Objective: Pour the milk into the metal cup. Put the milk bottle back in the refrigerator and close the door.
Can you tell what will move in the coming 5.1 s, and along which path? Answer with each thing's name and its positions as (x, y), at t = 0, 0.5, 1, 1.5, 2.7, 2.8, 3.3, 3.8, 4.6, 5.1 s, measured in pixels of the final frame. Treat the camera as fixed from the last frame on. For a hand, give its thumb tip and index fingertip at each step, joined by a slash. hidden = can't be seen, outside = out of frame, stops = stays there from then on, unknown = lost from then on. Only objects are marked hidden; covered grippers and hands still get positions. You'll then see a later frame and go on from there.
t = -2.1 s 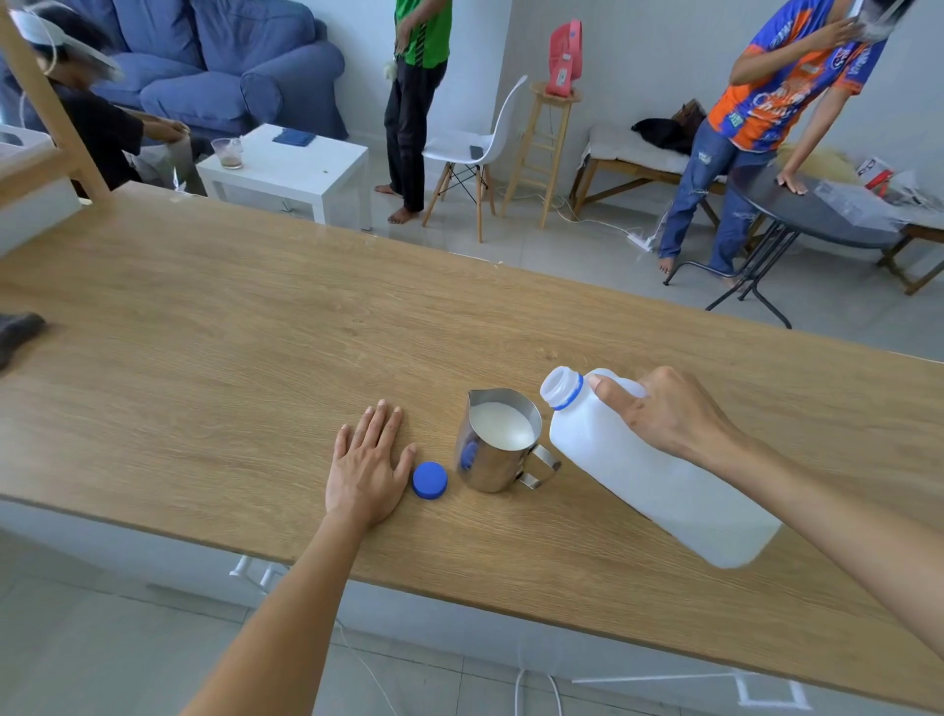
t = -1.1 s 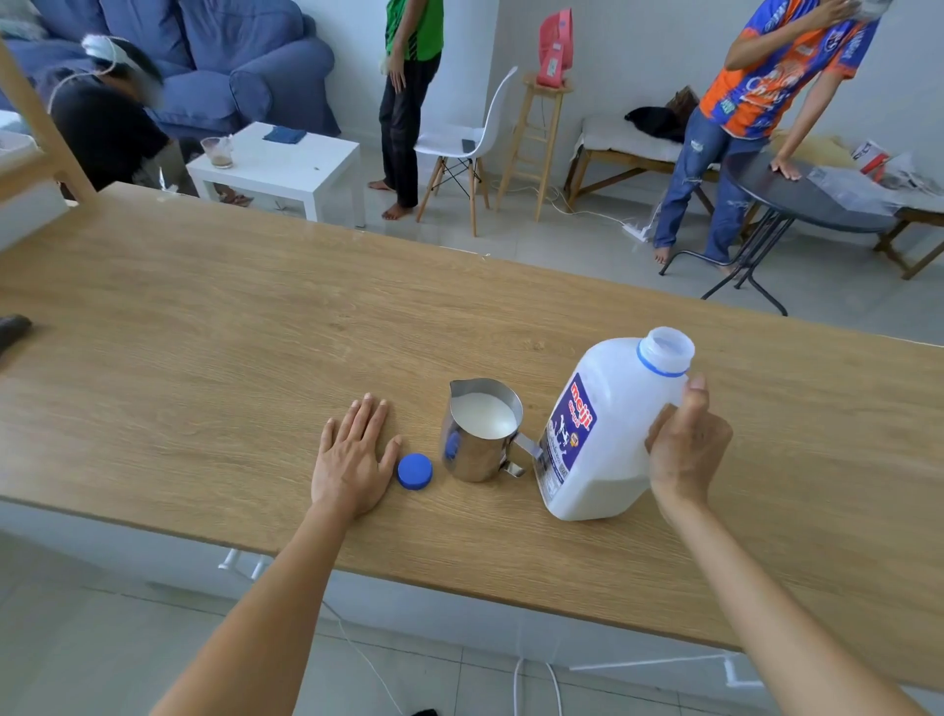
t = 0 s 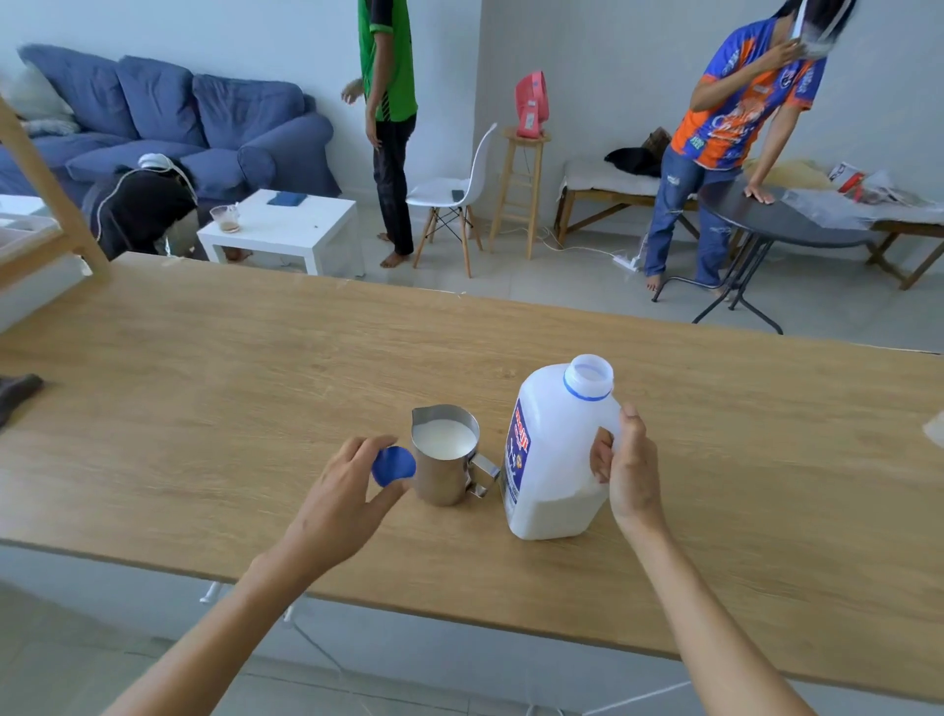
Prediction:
white plastic milk bottle: (559, 450) (561, 457) (565, 459) (562, 459) (564, 457) (564, 460) (602, 504) (564, 520) outside hidden
blue bottle cap: (392, 466) (576, 364) (594, 369) (592, 372) (590, 371) (588, 373) (629, 396) (612, 416) outside hidden
left hand: (406, 476)/(398, 436) (588, 381)/(586, 335) (614, 392)/(601, 349) (602, 396)/(604, 354) (600, 389)/(599, 353) (599, 390)/(597, 356) (511, 464)/(531, 476) (465, 540)/(509, 567) outside unknown
right hand: (620, 409)/(624, 453) (617, 405)/(618, 463) (619, 404)/(620, 464) (619, 403)/(617, 466) (618, 398)/(618, 461) (618, 400)/(620, 460) (650, 420)/(674, 489) (638, 451)/(672, 509) outside unknown

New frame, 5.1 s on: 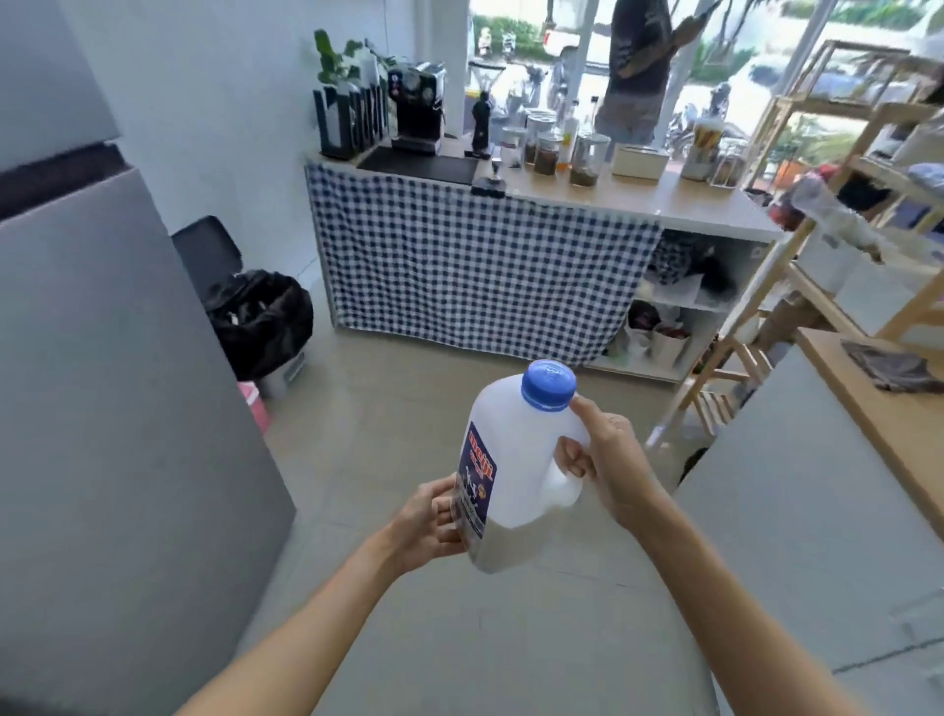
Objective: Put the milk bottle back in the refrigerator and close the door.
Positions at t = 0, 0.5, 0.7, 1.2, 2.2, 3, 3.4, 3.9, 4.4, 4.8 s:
white plastic milk bottle: (518, 466) (299, 454) (216, 470) (108, 513) (211, 498) (274, 471) (365, 457) (475, 429) (473, 400) (392, 377)
blue bottle cap: (549, 384) (281, 354) (175, 366) (73, 400) (184, 399) (258, 378) (362, 371) (483, 352) (481, 336) (410, 315)
gray lower refrigerator door: (125, 458) (125, 458) (125, 458) (125, 458) outside (79, 473) (181, 454) (304, 378) (329, 353) (319, 337)
left hand: (465, 482)/(478, 507) (259, 489)/(287, 507) (176, 522)/(201, 542) outside outside outside (176, 324)/(124, 285) (373, 233)/(367, 233) (396, 200)/(375, 181) (302, 181)/(281, 154)
right hand: (563, 395)/(556, 437) (301, 362)/(313, 397) (197, 374)/(228, 405) (95, 408)/(142, 424) (203, 411)/(265, 415) (274, 389)/(299, 410) (376, 381)/(412, 399) (498, 363)/(513, 385) (499, 343)/(519, 364) (424, 323)/(432, 348)

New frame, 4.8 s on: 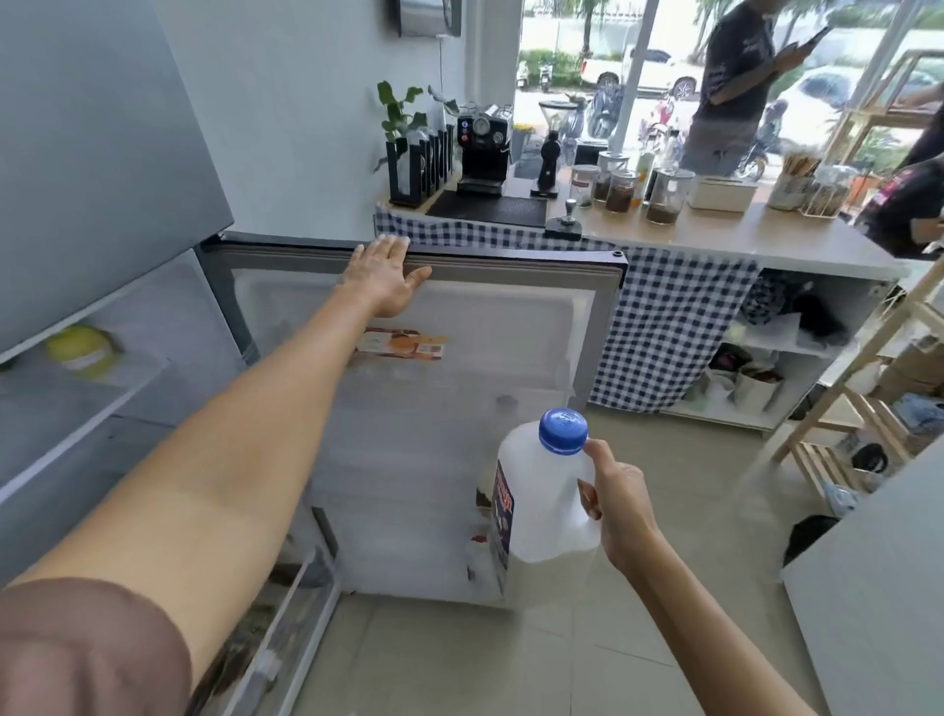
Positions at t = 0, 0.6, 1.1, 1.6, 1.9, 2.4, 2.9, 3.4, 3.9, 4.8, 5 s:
white plastic milk bottle: (544, 509) (495, 496) (499, 483) (456, 526) (419, 546) (397, 593) (391, 550) (397, 519) (395, 517) (392, 528) (392, 528)
blue bottle cap: (562, 430) (507, 416) (524, 396) (467, 441) (440, 474) (412, 548) (421, 514) (436, 491) (405, 485) (388, 501) (388, 501)
gray lower refrigerator door: (420, 421) (414, 415) (425, 399) stops
left hand: (426, 266)/(399, 235) (425, 269)/(395, 232) (446, 465)/(457, 484) (421, 550)/(423, 570) (376, 558)/(384, 574) (362, 595)/(367, 610) (356, 540)/(358, 556) (365, 506)/(367, 521) (371, 525)/(376, 537) (366, 533)/(370, 543) (362, 542)/(360, 551)
right hand: (580, 440)/(594, 474) (529, 430)/(542, 463) (539, 413)/(548, 445) (485, 455)/(482, 494) (458, 494)/(443, 524) (432, 573)/(417, 590) (420, 530)/(411, 529) (433, 488)/(429, 500) (411, 487)/(407, 500) (413, 503)/(408, 525) (419, 511)/(426, 527)

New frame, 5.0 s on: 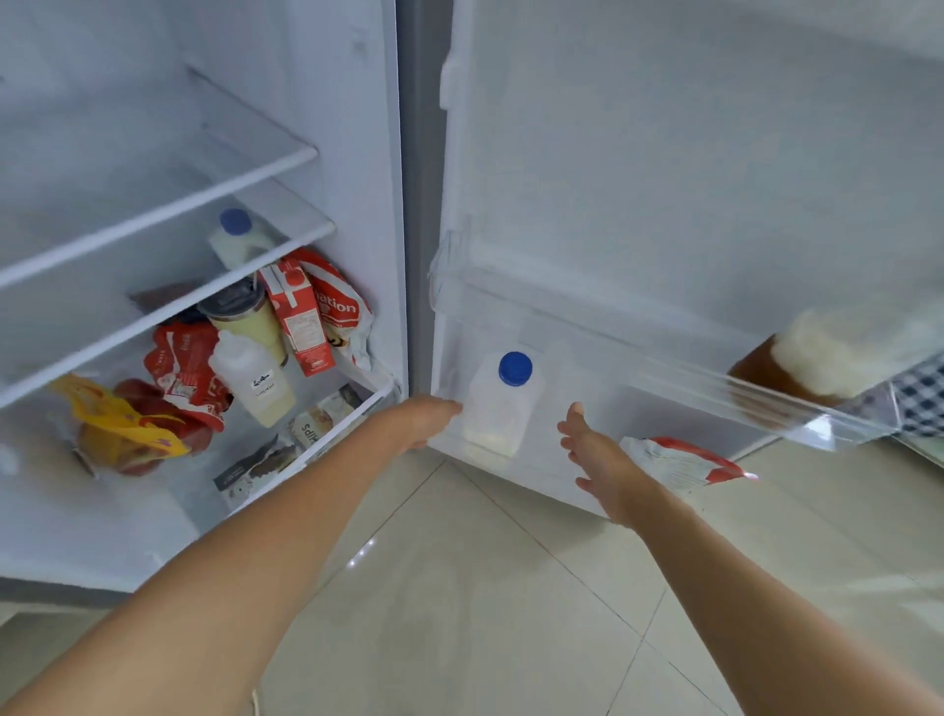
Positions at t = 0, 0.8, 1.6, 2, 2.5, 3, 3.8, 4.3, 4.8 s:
gray lower refrigerator door: (649, 244) (649, 244) (649, 244) (626, 239) (627, 268) (589, 336) (325, 361) (225, 333) (204, 323)
left hand: (461, 404)/(452, 413) outside outside outside outside unknown

